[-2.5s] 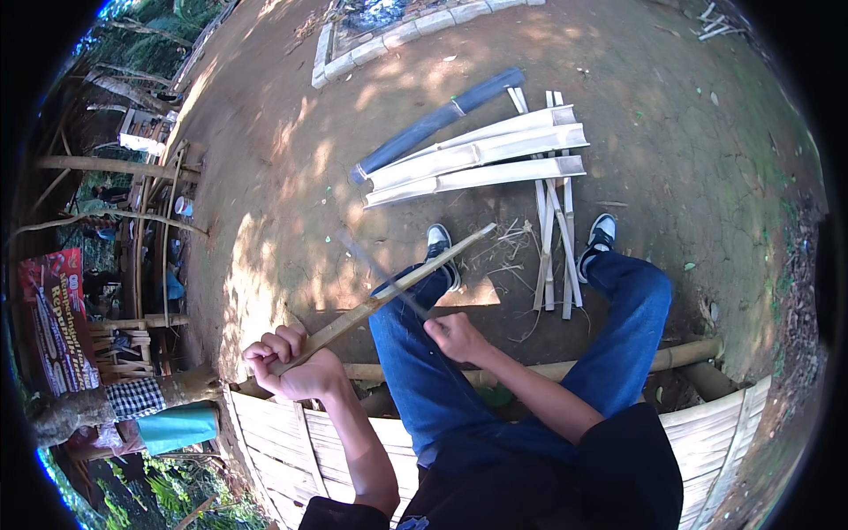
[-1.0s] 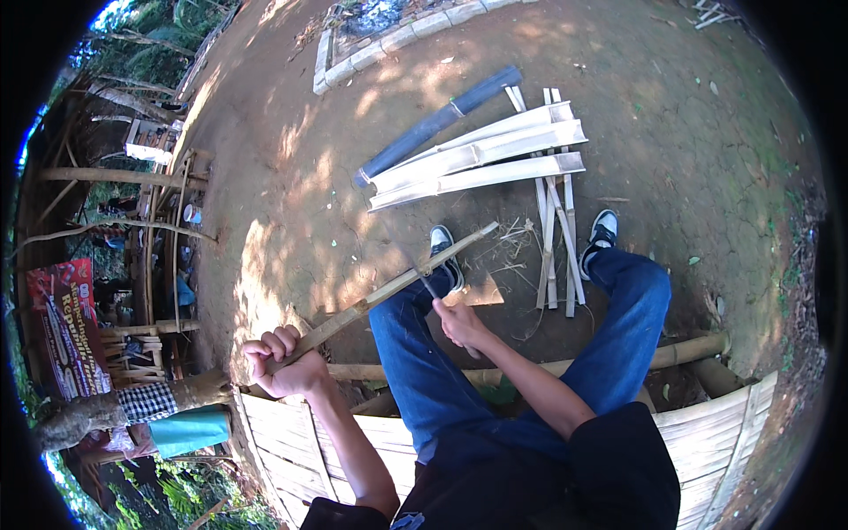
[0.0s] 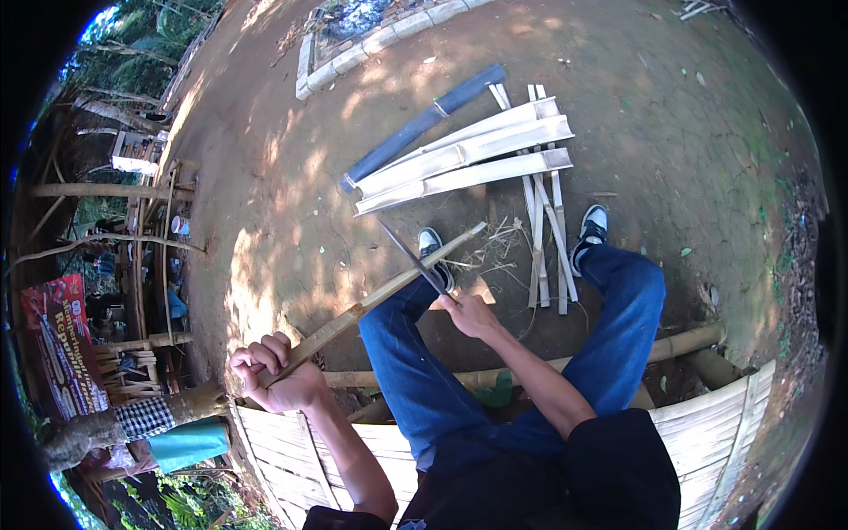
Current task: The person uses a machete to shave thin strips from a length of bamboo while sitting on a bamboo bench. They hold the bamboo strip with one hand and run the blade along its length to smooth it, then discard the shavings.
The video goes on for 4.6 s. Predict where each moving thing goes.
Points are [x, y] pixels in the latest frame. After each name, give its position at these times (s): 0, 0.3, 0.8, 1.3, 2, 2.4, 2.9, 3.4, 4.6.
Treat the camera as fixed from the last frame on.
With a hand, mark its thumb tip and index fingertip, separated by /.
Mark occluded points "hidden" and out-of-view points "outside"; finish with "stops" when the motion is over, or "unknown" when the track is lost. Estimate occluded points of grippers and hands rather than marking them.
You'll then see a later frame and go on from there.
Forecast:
machete: [424, 270] [463, 270] [443, 259] [395, 275] [395, 263] [426, 252] [388, 266] [430, 259] [387, 256]
long narrow bamboo strip: [364, 306] [358, 311] [366, 288] [348, 272] [346, 268] [354, 267] [344, 277] [347, 281] [347, 266]
left hand: [242, 369]/[251, 359] [241, 371]/[248, 356] [230, 356]/[232, 342] [204, 329]/[211, 309] [192, 313]/[197, 294] [177, 304]/[184, 288] [183, 312]/[190, 294] [205, 336]/[211, 319] [178, 302]/[191, 290]
right hand: [436, 300]/[447, 316] [465, 286]/[473, 314] [456, 282]/[467, 299] [419, 300]/[434, 309] [419, 279]/[432, 294] [437, 270]/[445, 289] [409, 284]/[420, 293] [446, 278]/[460, 290] [413, 272]/[426, 275]

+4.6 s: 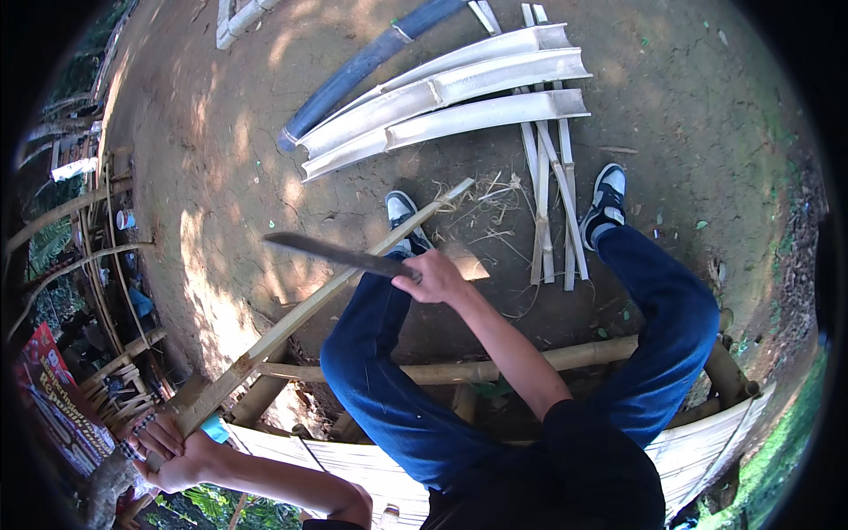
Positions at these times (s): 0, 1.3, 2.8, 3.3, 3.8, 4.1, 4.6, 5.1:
machete: [355, 260] [435, 221] [519, 249] [549, 288] [575, 302] [577, 285] [542, 269] [418, 445]
long narrow bamboo strip: [305, 310] [327, 293] [340, 395] [382, 467] [414, 411] [437, 308] [419, 333] [425, 390]
left hand: [132, 458]/[134, 440] [127, 452]/[137, 448] [250, 497]/[258, 466] [330, 520]/[321, 488] [409, 415]/[386, 392] [445, 333]/[421, 322] [434, 338]/[423, 335] [441, 430]/[446, 433]
right hand: [394, 282]/[409, 276] [455, 249]/[465, 259] [518, 254]/[512, 293] [562, 318]/[552, 349] [583, 328]/[567, 356] [580, 309]/[564, 342] [550, 310]/[553, 340] [470, 466]/[502, 430]

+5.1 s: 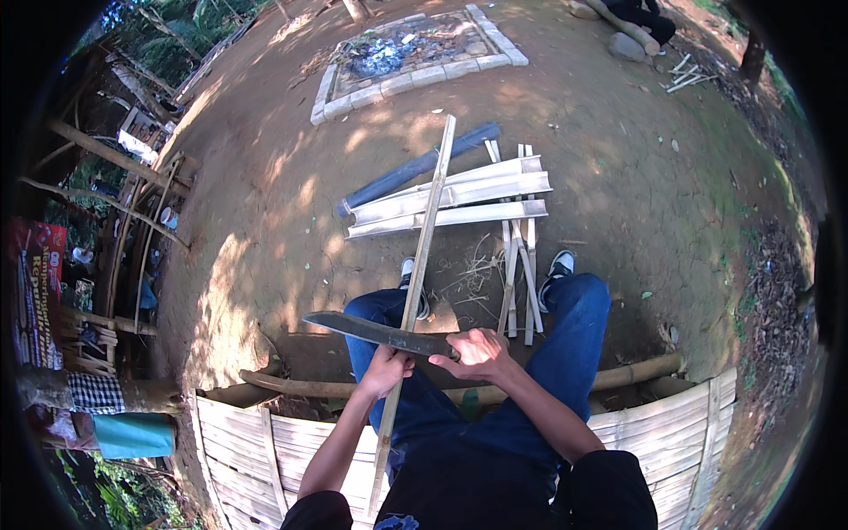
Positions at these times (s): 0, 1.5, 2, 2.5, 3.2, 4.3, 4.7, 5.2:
machete: [398, 339] [514, 235] [462, 264] [436, 324] [486, 247] [505, 238] [451, 357] [443, 354]
long narrow bamboo strip: [412, 302] [460, 276] [461, 276] [465, 269] [460, 279] [460, 289] [482, 303] [481, 302]
left hand: [414, 347]/[418, 351] [412, 377]/[418, 378] [424, 377]/[425, 385] [426, 378]/[424, 385] [412, 386]/[409, 395] [399, 398]/[400, 409] [411, 392]/[413, 406] [407, 401]/[409, 413]
right hand: [433, 361]/[460, 353] [532, 296]/[549, 302] [489, 325]/[513, 324] [473, 358]/[502, 346] [509, 293]/[538, 295] [533, 283]/[555, 289] [492, 363]/[519, 340] [488, 360]/[513, 335]

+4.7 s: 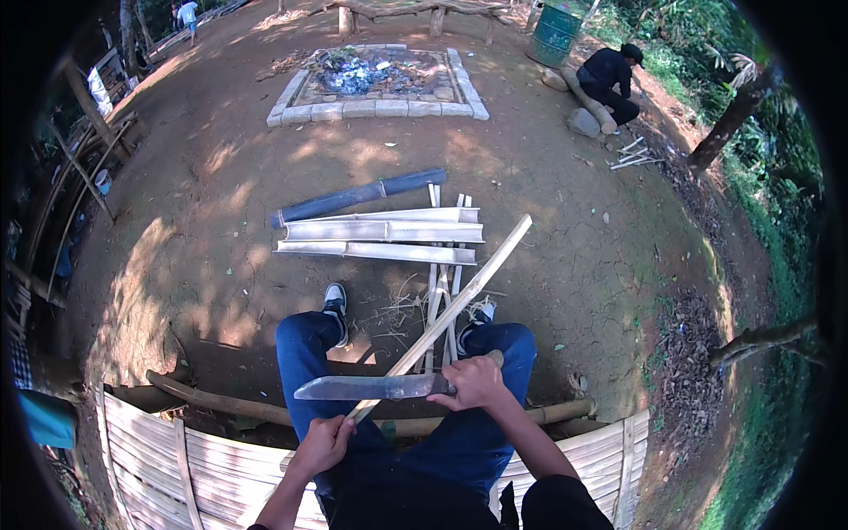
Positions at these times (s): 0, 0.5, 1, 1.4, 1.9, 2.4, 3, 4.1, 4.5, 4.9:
machete: [391, 387] [385, 383] [394, 362] [378, 354] [395, 309] [434, 288] [435, 283] [350, 405] [411, 293] [345, 406]
long narrow bamboo strip: [427, 339] [426, 338] [388, 327] [379, 326] [378, 347] [383, 357] [362, 346] [373, 359] [349, 358] [359, 364]
left hand: [351, 419]/[350, 433] [347, 427]/[347, 440] [328, 434]/[333, 452] [322, 429]/[334, 454] [326, 437]/[333, 463] [325, 443]/[325, 462] [311, 443]/[320, 466] [342, 420]/[334, 409] [332, 422]/[327, 413] [341, 418]/[339, 421]
right hand: [431, 396]/[457, 376] [430, 393]/[453, 371] [428, 392]/[448, 382] [417, 383]/[444, 373] [423, 351]/[442, 357] [444, 325]/[454, 342] [449, 324]/[459, 342] [388, 419]/[411, 402] [429, 339]/[444, 350] [381, 420]/[405, 403]

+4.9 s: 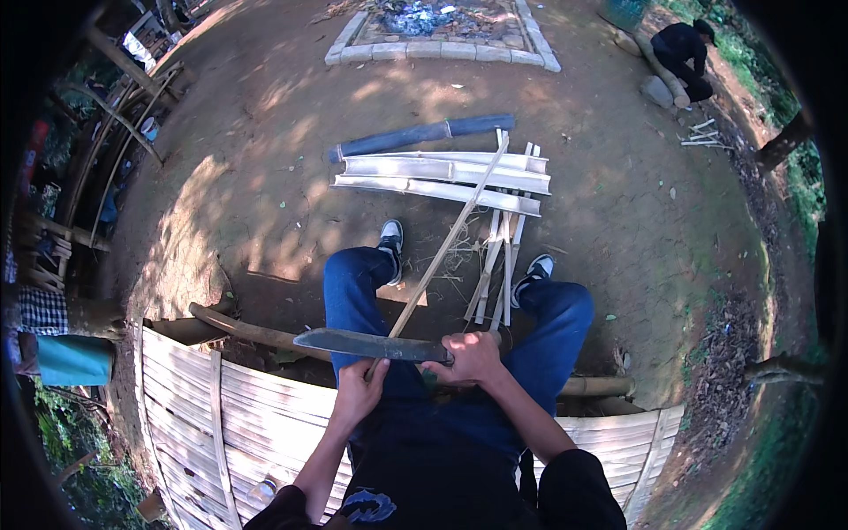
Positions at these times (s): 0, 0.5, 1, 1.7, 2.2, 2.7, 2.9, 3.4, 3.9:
machete: [390, 348] [476, 245] [441, 291] [374, 343] [475, 228] [514, 236] [537, 224] [439, 284] [422, 326]
long narrow bamboo strip: [411, 305] [415, 316] [416, 294] [381, 272] [412, 266] [419, 266] [420, 274] [408, 304] [415, 312]
left hand: [385, 360]/[382, 363] [379, 376]/[376, 379] [367, 367]/[359, 379] [359, 354]/[366, 375] [358, 369]/[356, 384] [379, 353]/[367, 362] [376, 350]/[372, 358] [363, 359]/[352, 373] [368, 356]/[353, 368]
right hand: [425, 367]/[452, 351] [493, 282]/[509, 298] [474, 315]/[499, 311] [411, 358]/[440, 340] [493, 266]/[504, 283] [517, 272]/[510, 296] [525, 276]/[508, 297] [473, 301]/[496, 299] [455, 337]/[474, 314]

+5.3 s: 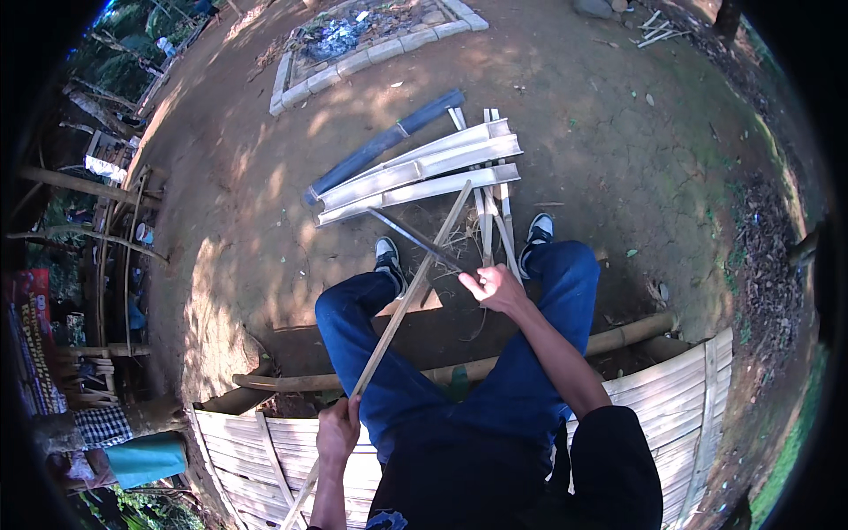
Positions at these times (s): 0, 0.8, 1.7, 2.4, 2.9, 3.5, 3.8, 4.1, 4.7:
machete: [431, 248] [442, 243] [420, 291] [477, 211] [471, 231] [479, 204] [397, 329] [423, 239] [405, 297]
long narrow bamboo strip: [383, 343] [385, 351] [412, 315] [396, 306] [463, 293] [372, 305] [399, 313] [394, 325] [399, 329]
left hand: [356, 398]/[349, 414] [358, 401]/[353, 415] [377, 381]/[375, 393] [369, 395]/[369, 391] [464, 338]/[446, 323] [373, 318]/[379, 342] [394, 329]/[397, 356] [390, 344]/[388, 373] [395, 353]/[392, 381]
right hand: [460, 279]/[480, 289] [464, 269]/[484, 273] [450, 302]/[474, 295] [491, 236]/[493, 269] [488, 244]/[481, 282] [479, 249]/[481, 271] [438, 333]/[460, 313] [452, 271]/[472, 275] [444, 308]/[461, 297]

